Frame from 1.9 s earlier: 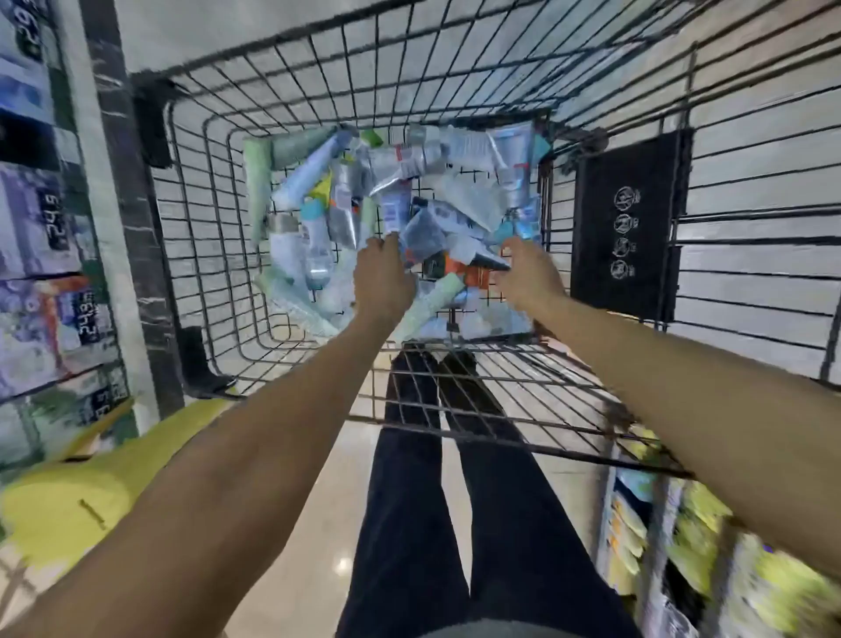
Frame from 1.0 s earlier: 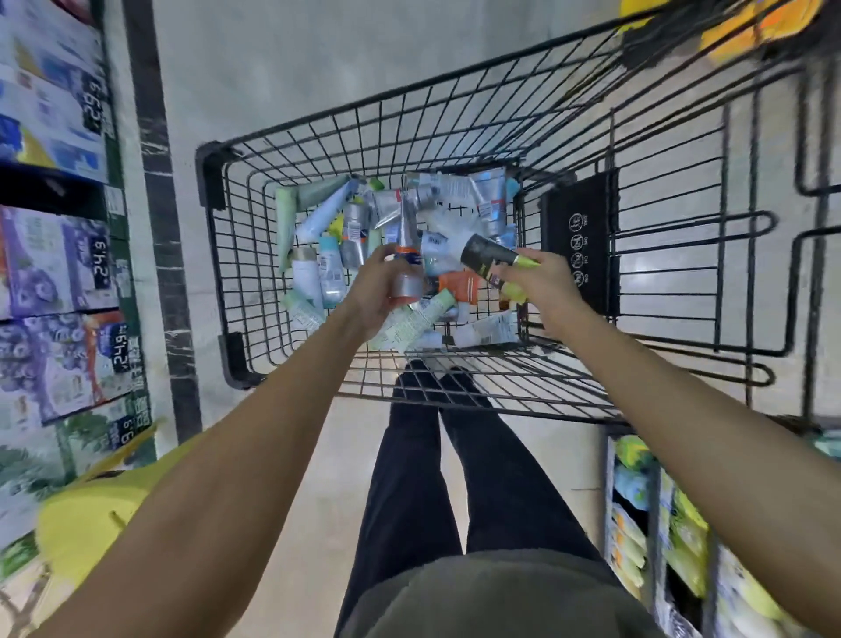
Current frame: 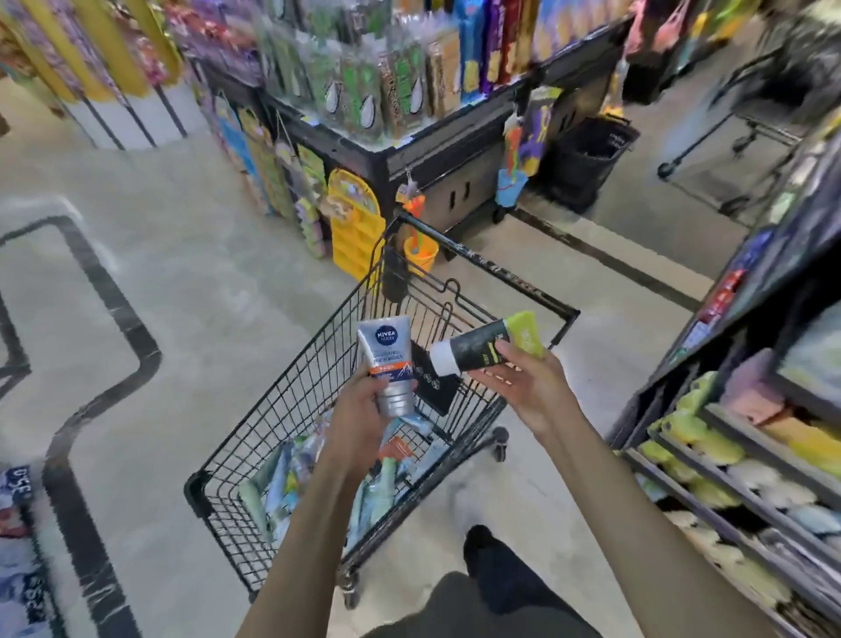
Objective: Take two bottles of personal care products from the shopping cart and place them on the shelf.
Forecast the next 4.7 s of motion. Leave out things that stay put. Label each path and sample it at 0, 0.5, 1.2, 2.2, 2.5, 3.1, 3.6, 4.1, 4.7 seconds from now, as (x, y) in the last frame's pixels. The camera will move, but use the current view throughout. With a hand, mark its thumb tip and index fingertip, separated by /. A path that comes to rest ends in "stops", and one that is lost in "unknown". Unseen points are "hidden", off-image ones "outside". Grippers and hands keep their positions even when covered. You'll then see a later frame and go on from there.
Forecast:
silver Nivea Men tube: (389, 364) (643, 457) outside outside outside outside outside outside outside
black and lime-green tube: (486, 345) (811, 528) outside hidden outside outside outside outside outside
left hand: (392, 387)/(404, 371) (656, 506)/(649, 458) outside outside outside outside outside outside outside
right hand: (493, 350)/(495, 338) (815, 509)/(797, 488) outside outside outside outside outside outside outside

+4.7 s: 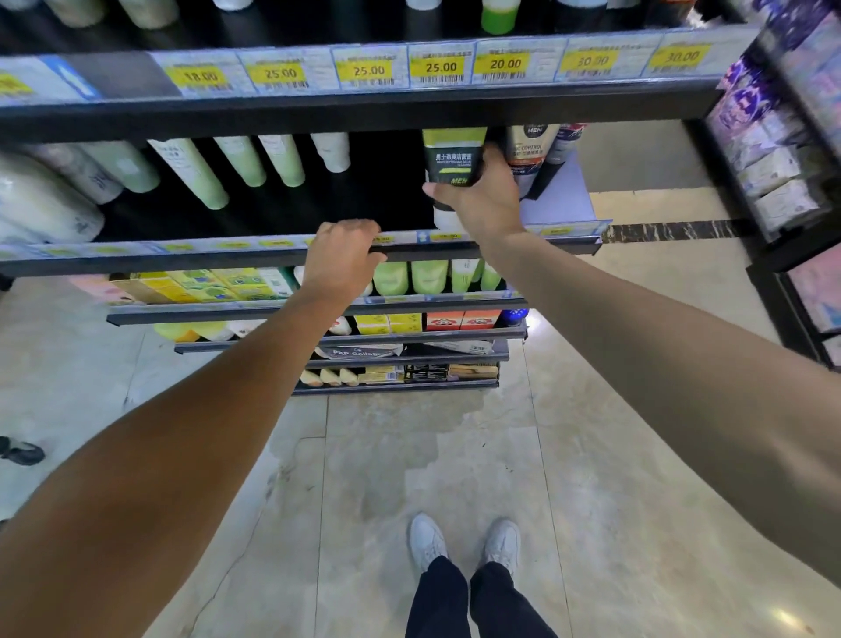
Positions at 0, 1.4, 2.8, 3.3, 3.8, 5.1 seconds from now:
left hand: (381, 255)/(371, 237) (304, 413)/(284, 394) outside outside outside outside
right hand: (427, 187)/(460, 159) (393, 417)/(392, 380) outside outside outside outside

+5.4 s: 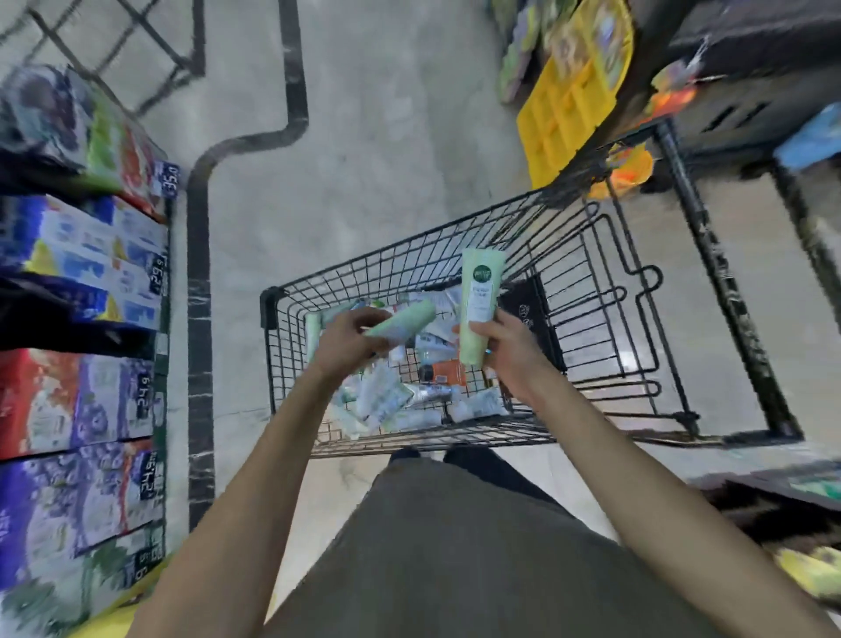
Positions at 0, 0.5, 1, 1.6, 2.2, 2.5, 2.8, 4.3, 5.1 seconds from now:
pale green tube with round logo: (397, 326) (429, 367) (531, 528) outside outside outside outside outside outside
pale green tube with round logo: (478, 304) (560, 396) outside outside outside outside outside outside outside
left hand: (391, 347)/(392, 327) (412, 376)/(413, 339) (559, 529)/(562, 514) outside outside outside outside outside outside
right hand: (470, 330)/(465, 311) (530, 413)/(537, 383) outside/(630, 610) outside outside outside outside outside outside

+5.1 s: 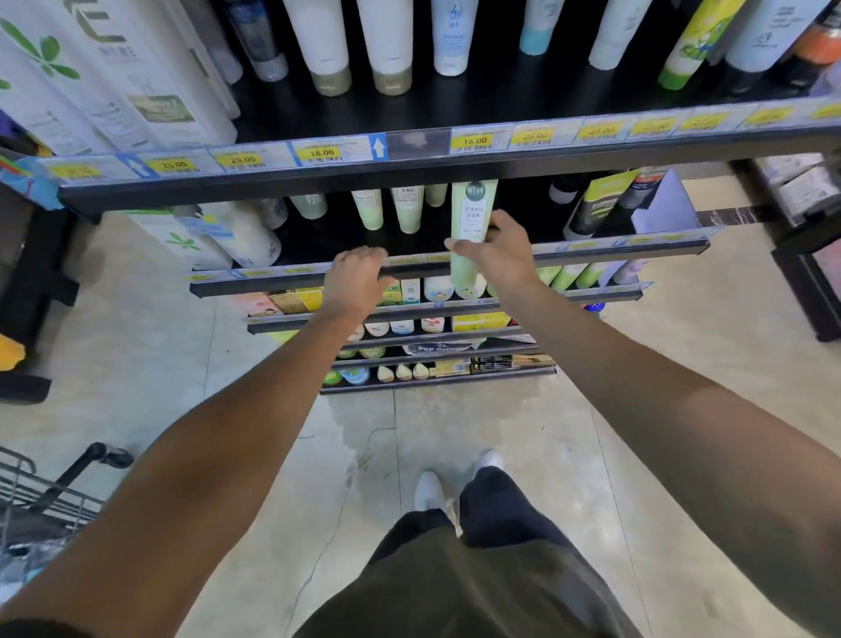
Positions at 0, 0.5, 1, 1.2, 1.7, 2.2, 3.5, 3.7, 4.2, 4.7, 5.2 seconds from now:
pale green tube with round logo: (469, 232) (450, 209) (444, 201) stops
orange L'Oreal Men Expert tube: (57, 605) (57, 605) (57, 605) (57, 605) (57, 605) (57, 605) (57, 605) (57, 605) (57, 605) (59, 619) outside
left hand: (393, 278)/(381, 268) (384, 272)/(376, 271) (384, 272)/(373, 273) (383, 272)/(373, 271) (375, 298)/(353, 272) (222, 553)/(196, 543) outside outside outside outside outside
right hand: (445, 241)/(467, 230) (430, 222)/(453, 202) (428, 210)/(448, 193) (427, 211)/(446, 192) (433, 283)/(436, 267) (292, 502)/(279, 465) outside outside outside outside/(22, 635) outside

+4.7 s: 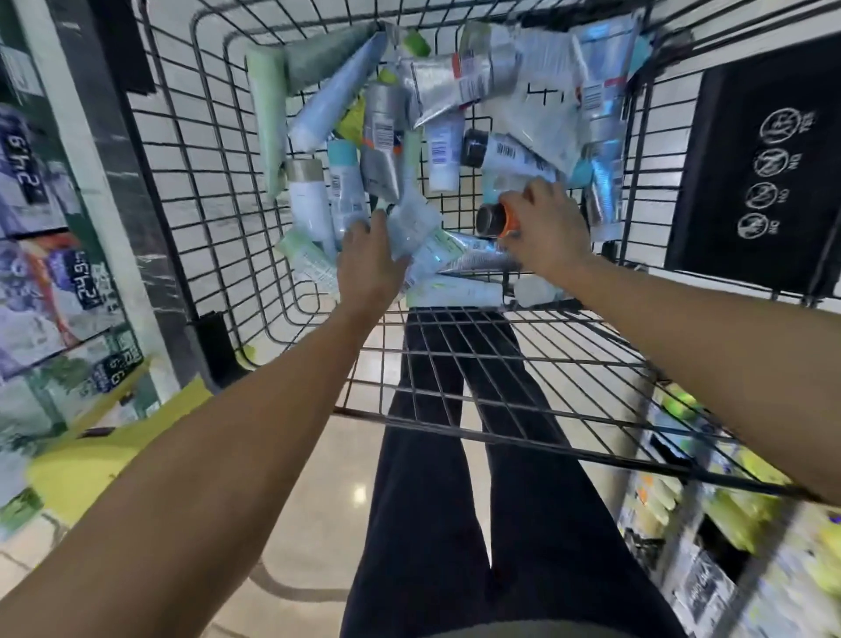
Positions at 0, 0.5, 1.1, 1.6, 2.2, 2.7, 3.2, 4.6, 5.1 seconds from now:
white tube: (411, 225) (418, 239) hidden hidden outside outside outside outside outside
orange L'Oreal Men Expert tube: (507, 220) (514, 223) (800, 388) outside outside outside outside outside outside
left hand: (409, 261)/(383, 225) (426, 245)/(403, 225) outside/(752, 468) unknown
right hand: (507, 243)/(510, 200) (513, 226)/(509, 193) (795, 555)/outside unknown

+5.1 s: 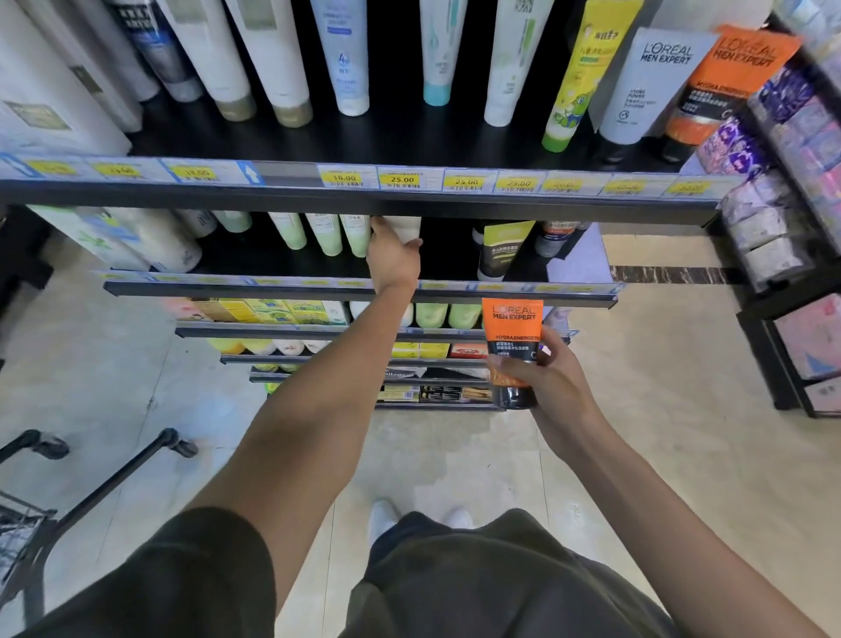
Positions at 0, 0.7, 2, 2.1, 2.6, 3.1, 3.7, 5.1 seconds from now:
orange L'Oreal Men Expert tube: (513, 351) (522, 357) outside (834, 79) (767, 106) (770, 109) (767, 113) hidden
left hand: (418, 242)/(384, 225) (417, 242)/(392, 237) (500, 209)/(489, 172) (501, 209)/(488, 171) (503, 206)/(489, 173) (503, 206)/(488, 175) (471, 243)/(457, 188) outside
right hand: (488, 363)/(502, 329) (493, 362)/(514, 327) (750, 104)/(837, 68) (748, 100)/(834, 61) (692, 145)/(756, 104) (693, 146)/(755, 112) (649, 262)/(672, 226) outside

